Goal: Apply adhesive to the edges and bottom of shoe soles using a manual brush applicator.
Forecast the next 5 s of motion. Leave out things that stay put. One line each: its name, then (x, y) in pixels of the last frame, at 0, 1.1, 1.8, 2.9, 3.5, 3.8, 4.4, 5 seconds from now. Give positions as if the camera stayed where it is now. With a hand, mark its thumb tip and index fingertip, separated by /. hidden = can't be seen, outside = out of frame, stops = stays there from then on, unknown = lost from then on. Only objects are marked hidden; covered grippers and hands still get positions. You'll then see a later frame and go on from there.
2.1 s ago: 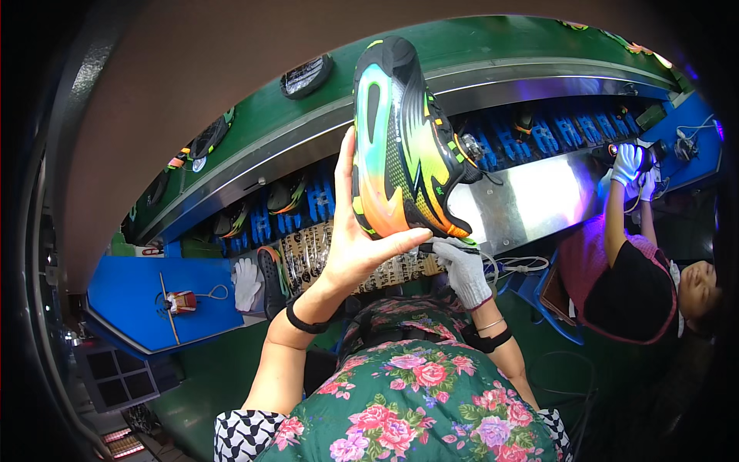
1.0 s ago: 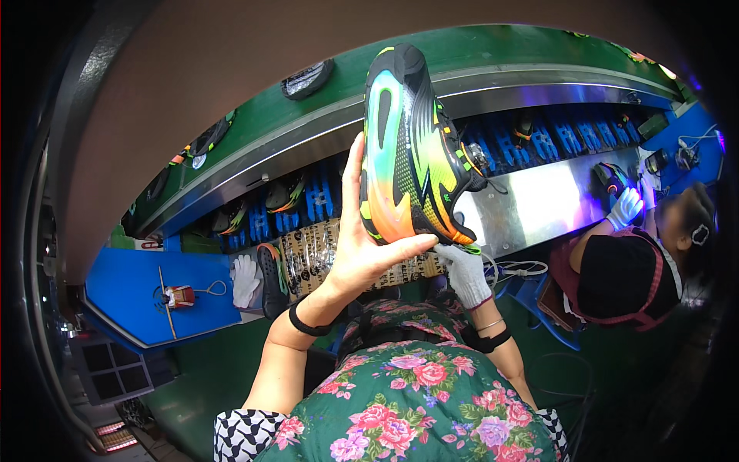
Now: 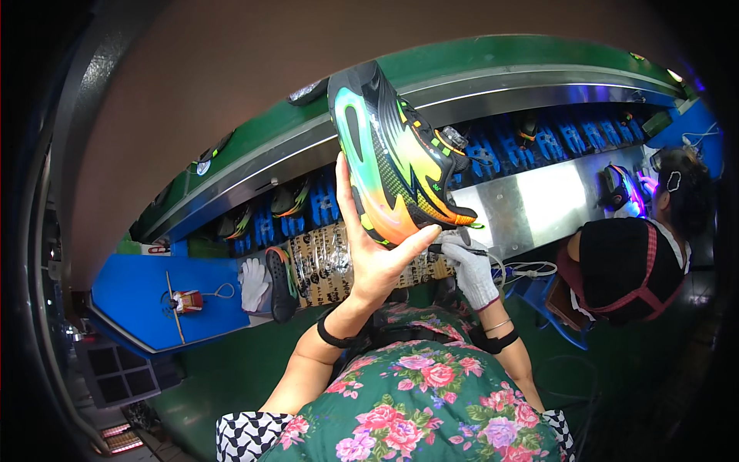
black, green and orange sneaker: (395, 162) (404, 173) (408, 168) (408, 165) (403, 150) (402, 144) (422, 83) (380, 54)
glue brush with feed tube: (453, 248) (464, 248) (468, 246) (449, 244) (447, 242) (448, 240) (454, 239) (459, 238)
left hand: (437, 232)/(339, 153) (439, 233)/(358, 165) (446, 226)/(362, 162) (446, 224)/(361, 157) (430, 213)/(355, 143) (432, 205)/(354, 133) (400, 73)/(373, 57) (379, 41)/(336, 35)
right hand: (446, 249)/(445, 239) (450, 246)/(448, 240) (452, 245)/(450, 238) (454, 243)/(452, 235) (455, 241)/(453, 233) (458, 239)/(455, 232) (462, 239)/(460, 231) (468, 239)/(466, 230)

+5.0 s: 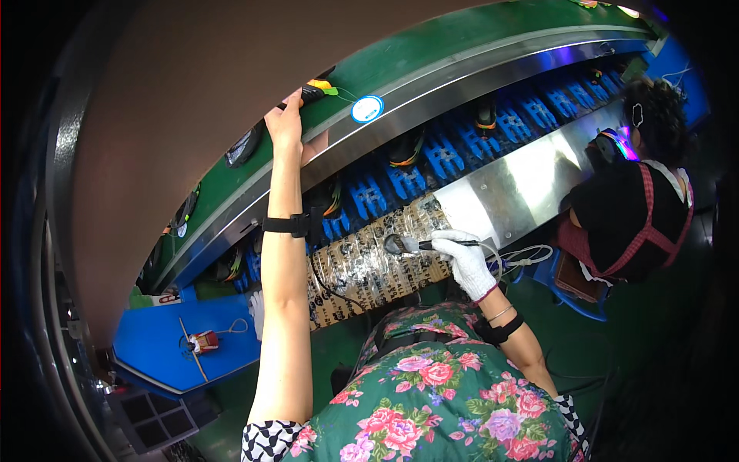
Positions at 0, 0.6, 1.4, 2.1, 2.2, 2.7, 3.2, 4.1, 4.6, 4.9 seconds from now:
black, green and orange sneaker: (312, 91) (295, 83) (278, 97) stops
glue brush with feed tube: (430, 245) (429, 245) (425, 242) (439, 248) (442, 244) (441, 249) (440, 254) (394, 257) (351, 277) (331, 253)
black sole with orange and green rim: hidden (408, 9) (408, 9) (395, 19) (397, 19) (351, 99) (354, 113) (336, 279) (346, 282) (336, 277)
left hand: (304, 81)/(271, 83) (314, 90)/(255, 82) (351, 88)/(319, 50) (397, 17)/(387, 8) (393, 17)/(383, 20) (312, 139)/(311, 127) (350, 149)/(335, 134) (337, 308)/(359, 269) (309, 269)/(361, 259) (301, 274)/(338, 250)
right hand: (438, 244)/(435, 236) (438, 243)/(435, 234) (433, 241)/(428, 234) (446, 248)/(442, 242) (449, 245)/(445, 240) (450, 248)/(445, 241) (448, 251)/(444, 243) (410, 257)/(403, 242) (367, 287)/(362, 277) (348, 271)/(339, 263)

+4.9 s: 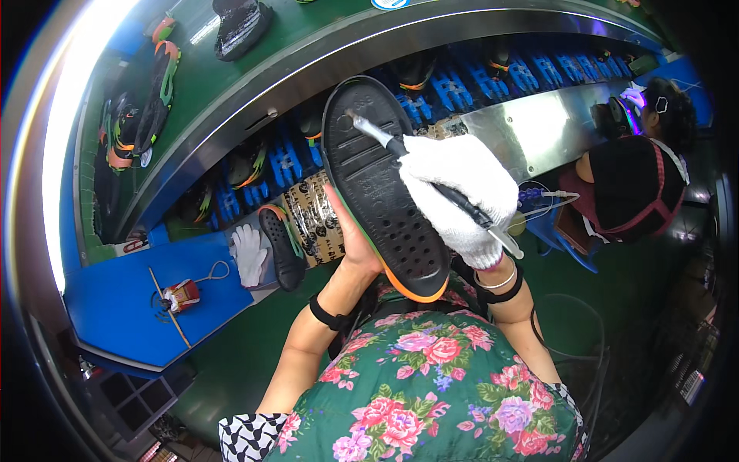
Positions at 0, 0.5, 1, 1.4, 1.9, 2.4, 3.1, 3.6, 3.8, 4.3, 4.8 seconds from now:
glue brush with feed tube: (400, 149) (383, 139) (359, 159) (354, 181) (379, 166) (385, 191) (390, 207) (402, 206) (407, 212) (409, 209) (422, 204)
black sole with orange and green rim: (381, 188) (366, 184) (365, 150) (359, 152) (361, 150) (364, 140) (366, 129) (364, 126) (369, 124) (375, 118) (380, 106)
left hand: (319, 190)/(375, 159) (324, 194)/(374, 168) (322, 193)/(388, 170) (330, 190)/(390, 175) (327, 175)/(374, 160) (303, 162)/(399, 150) (319, 156)/(397, 158) (307, 141)/(390, 145) (308, 140)/(394, 145) (311, 131)/(396, 138) (321, 120)/(399, 134)
right hand: (417, 175)/(416, 160) (399, 199)/(387, 171) (379, 207)/(366, 180) (385, 214)/(368, 192) (397, 213)/(387, 188) (405, 219)/(397, 201) (410, 230)/(406, 214) (419, 234)/(418, 222) (422, 232)/(421, 216) (426, 230)/(428, 218) (435, 222)/(435, 207)

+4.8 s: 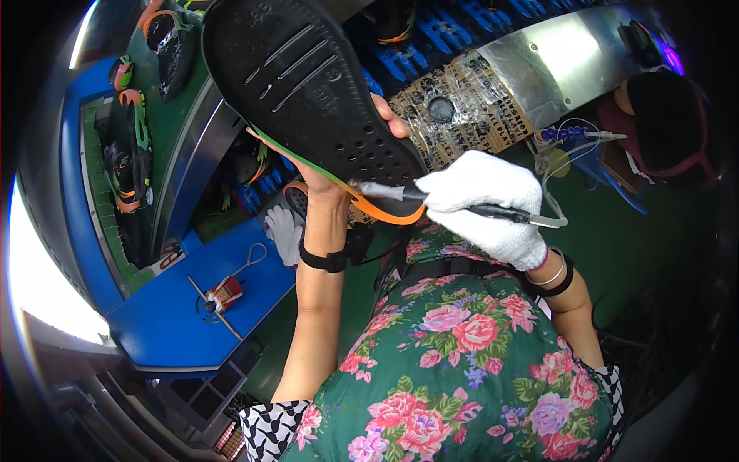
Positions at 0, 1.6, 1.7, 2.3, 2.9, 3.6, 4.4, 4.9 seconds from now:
glue brush with feed tube: (415, 195) (421, 193) (419, 194) (417, 203) (426, 197) (438, 190) (447, 176) (452, 175)
black sole with orange and green rim: (309, 104) (299, 75) (299, 75) (312, 72) (298, 81) (301, 69) (308, 59) (331, 46)
left hand: (270, 127)/(374, 108) (269, 105)/(379, 83) (269, 105)/(380, 84) (264, 102)/(386, 80) (273, 127)/(384, 87) (286, 117)/(392, 83) (285, 102)/(396, 71) (340, 81)/(417, 72)
right hand: (436, 214)/(430, 199) (445, 219)/(442, 206) (444, 220)/(441, 206) (438, 237)/(429, 228) (446, 226)/(444, 217) (459, 218)/(458, 195) (466, 209)/(466, 196) (470, 201)/(472, 184)

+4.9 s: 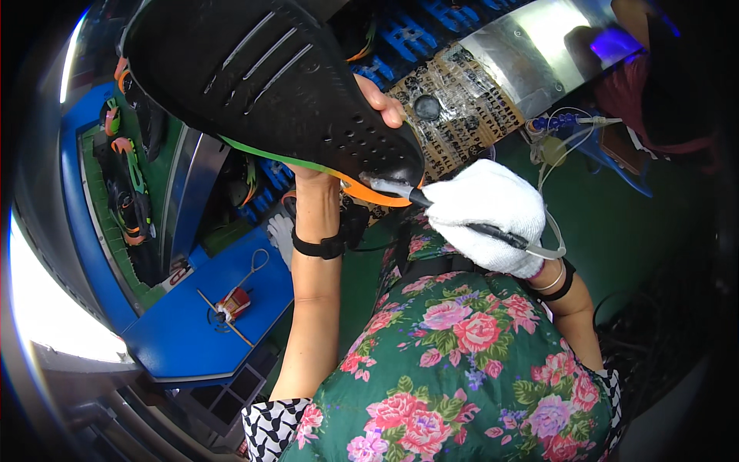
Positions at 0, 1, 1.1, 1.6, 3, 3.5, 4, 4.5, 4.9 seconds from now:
glue brush with feed tube: (420, 198) (414, 189) (414, 189) (413, 193) (412, 217) (403, 194) (407, 189) (413, 124) (422, 164)
black sole with orange and green rim: (281, 95) (326, 77) (326, 76) (321, 76) (362, 93) (403, 92) (404, 112) (381, 125) (402, 143)
left hand: (293, 131)/(371, 102) (260, 104)/(385, 79) (262, 102)/(388, 80) (248, 101)/(381, 76) (262, 82)/(398, 54) (320, 65)/(425, 85) (363, 63)/(430, 110) (350, 105)/(404, 107) (390, 155)/(416, 146)
right hand: (441, 220)/(439, 206) (440, 225)/(427, 220) (439, 225)/(426, 220) (437, 231)/(425, 223) (442, 233)/(432, 220) (430, 224)/(418, 216) (434, 222)/(417, 217) (438, 135)/(431, 118) (445, 187)/(434, 178)

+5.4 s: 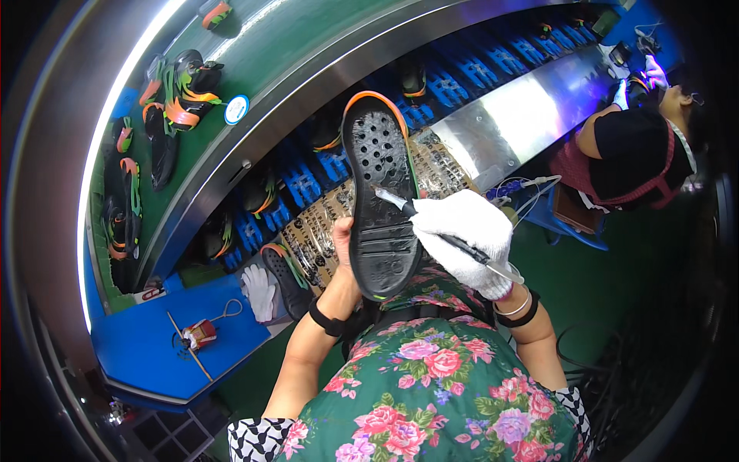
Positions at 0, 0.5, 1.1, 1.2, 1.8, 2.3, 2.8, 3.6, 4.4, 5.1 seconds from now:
glue brush with feed tube: (412, 210) (370, 176) (369, 184) (357, 203) (359, 209) (375, 205) (369, 240) (380, 237) (382, 224) (439, 109)
black sole with orange and green rim: (381, 196) (377, 198) (358, 179) (356, 174) (331, 155) (318, 152) (332, 142) (359, 143) (395, 141) (399, 169)
left hand: (344, 210)/(390, 193) (341, 210)/(389, 191) (322, 186)/(393, 168) (321, 184)/(390, 163) (300, 168)/(370, 133) (292, 160)/(352, 122) (287, 153)/(363, 115) (310, 149)/(383, 132) (340, 140)/(392, 141) (359, 161)/(413, 163)
right hand: (426, 231)/(425, 221) (391, 224)/(374, 203) (384, 223)/(371, 207) (381, 233)/(370, 217) (379, 245)/(364, 232) (389, 242)/(381, 227) (390, 252)/(384, 239) (401, 251)/(392, 239) (404, 249)/(395, 240) (444, 143)/(437, 128)

